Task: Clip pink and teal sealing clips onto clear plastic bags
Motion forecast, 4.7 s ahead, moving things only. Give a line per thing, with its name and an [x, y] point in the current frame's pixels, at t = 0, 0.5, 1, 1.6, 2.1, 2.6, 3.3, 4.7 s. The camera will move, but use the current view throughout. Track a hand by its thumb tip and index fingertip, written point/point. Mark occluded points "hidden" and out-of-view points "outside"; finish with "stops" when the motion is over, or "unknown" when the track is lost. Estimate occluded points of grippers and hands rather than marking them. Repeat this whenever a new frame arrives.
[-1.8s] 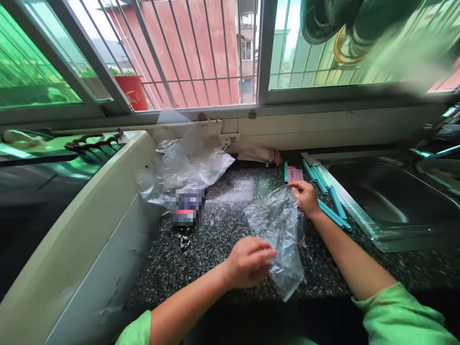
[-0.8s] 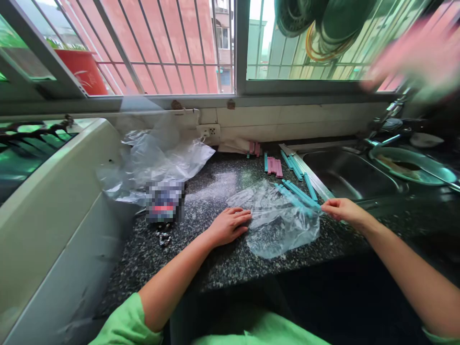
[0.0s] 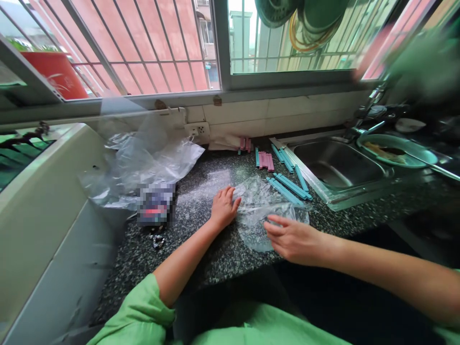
clear plastic bag: [263, 211] [259, 215] [256, 214] [264, 217] [259, 213] [260, 216] [256, 221] [241, 204]
left hand: [238, 198]/[236, 191] [221, 190]/[221, 193] [221, 193]/[221, 187] [234, 205]/[233, 192] [267, 274]/[269, 241] [273, 274]/[277, 274] [258, 263]/[266, 261] [222, 229]/[233, 216]
right hand: [273, 243]/[274, 243] [260, 304]/[254, 300] [284, 190]/[284, 187] [302, 199]/[297, 192] [293, 202]/[288, 193] [305, 210]/[295, 204] [298, 230]/[285, 213] [256, 183]/[256, 180]

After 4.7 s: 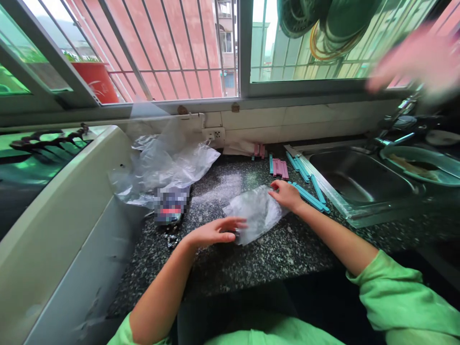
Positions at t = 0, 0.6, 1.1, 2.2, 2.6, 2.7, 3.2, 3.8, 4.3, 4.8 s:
clear plastic bag: [254, 212] [255, 212] [259, 215] [249, 234] [247, 235] [248, 233] [246, 210] [246, 209] [244, 207] [242, 221]
left hand: [237, 237]/[247, 224] [252, 224]/[254, 213] [259, 195]/[256, 193] [220, 236]/[230, 234] [223, 237]/[234, 233] [224, 234]/[233, 232] [227, 214]/[222, 196] [238, 225]/[234, 208] [232, 223]/[236, 223] [237, 226]/[241, 215]
right hand: [270, 191]/[270, 188] [271, 206]/[265, 205] [286, 207]/[283, 206] [270, 228]/[266, 230] [269, 235]/[264, 235] [270, 233]/[265, 232] [265, 214]/[273, 220] [261, 223]/[261, 220] [260, 219]/[256, 215] [249, 223]/[248, 224]

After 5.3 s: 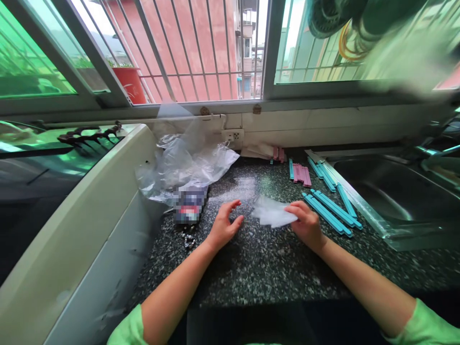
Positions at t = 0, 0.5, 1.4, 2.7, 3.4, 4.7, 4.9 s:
clear plastic bag: [273, 212] [262, 226] [268, 212] [254, 226] [257, 223] [252, 223] [252, 222]
left hand: [244, 218]/[242, 202] [246, 230]/[254, 226] [266, 221]/[270, 213] [254, 214]/[251, 212] [259, 221]/[255, 226] [254, 215]/[252, 221] [253, 215]/[253, 218]
right hand: [288, 214]/[281, 213] [276, 228]/[270, 228] [275, 217]/[281, 223] [261, 214]/[264, 218] [268, 210]/[269, 216] [302, 182]/[305, 181] [305, 185]/[312, 183]

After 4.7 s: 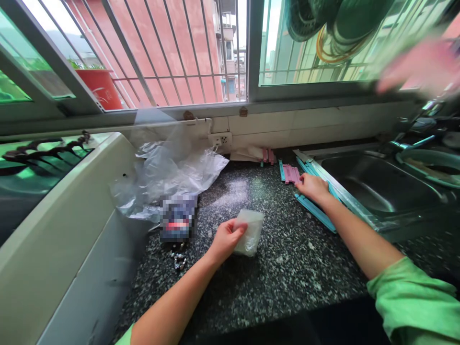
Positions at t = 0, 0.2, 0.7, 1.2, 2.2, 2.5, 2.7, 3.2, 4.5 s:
clear plastic bag: [248, 233] [247, 233] [244, 230] [243, 230] [246, 240] [242, 241] [240, 240] [241, 243] [244, 242]
pink sealing clip: [298, 175] [298, 175] [298, 176] [279, 176] [242, 218] stops
left hand: [249, 225]/[247, 230] [248, 225]/[248, 227] [247, 223]/[246, 222] [245, 220]/[244, 218] [244, 226]/[246, 223] [241, 224]/[243, 222] [239, 222]/[241, 220] [233, 212]/[235, 226] [233, 214]/[234, 228]
right hand: [293, 183]/[297, 182] [297, 186]/[303, 184] [301, 182]/[305, 182] [287, 184]/[289, 185] [264, 222]/[260, 220] [263, 222]/[260, 222] stops

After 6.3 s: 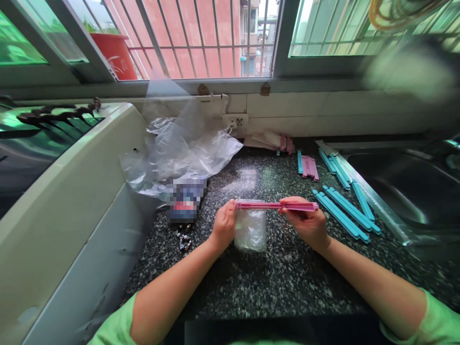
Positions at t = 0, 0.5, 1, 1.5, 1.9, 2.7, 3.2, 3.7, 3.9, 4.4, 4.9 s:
left hand: [238, 199]/[242, 212] [235, 197]/[241, 211] [233, 198]/[234, 214] [232, 198]/[233, 212] [231, 198]/[241, 209] [260, 217]/[259, 212] [255, 212]/[246, 204] [253, 209]/[247, 203] [253, 208]/[242, 196] [254, 210]/[246, 206] [255, 209]/[255, 209]
right hand: [284, 210]/[283, 204] [286, 209]/[285, 204] [287, 211]/[287, 206] [287, 209]/[286, 205] [285, 208]/[284, 203] [284, 205]/[284, 201] [282, 210]/[283, 204] [277, 215]/[277, 210] [282, 207]/[282, 203] [279, 216]/[279, 212] [276, 217]/[276, 212]

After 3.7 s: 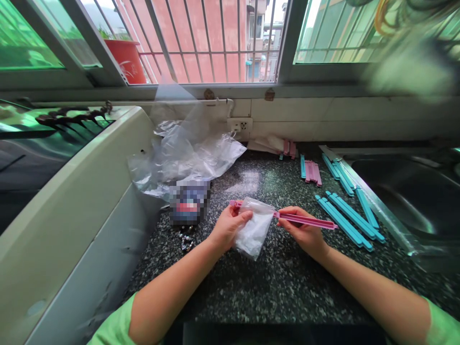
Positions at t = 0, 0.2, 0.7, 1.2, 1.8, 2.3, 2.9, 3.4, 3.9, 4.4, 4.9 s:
clear plastic bag: [254, 228] [254, 228] [255, 230] [255, 230] [256, 234] [258, 234] [260, 238] [260, 238] [259, 234] [262, 235] [264, 237]
pink sealing clip: [277, 214] [283, 208] [279, 214] [276, 216] [277, 220] [273, 221] [265, 225] [259, 221] [260, 216] [263, 217] [265, 217]
left hand: [255, 213]/[249, 206] [255, 212]/[244, 200] [255, 214]/[248, 209] [256, 213]/[257, 212] [257, 216]/[257, 216] [258, 218]/[258, 221] [260, 221]/[254, 231] [263, 224]/[259, 231] [259, 219]/[254, 224] [258, 217]/[255, 226] [258, 217]/[252, 229]
right hand: [279, 220]/[279, 215] [284, 211]/[284, 207] [280, 221]/[281, 216] [278, 222]/[277, 217] [281, 223]/[282, 218] [282, 224]/[279, 220] [279, 225]/[275, 222] [277, 225]/[272, 222] [278, 222]/[272, 219] [276, 222]/[273, 217] [276, 222]/[275, 223]

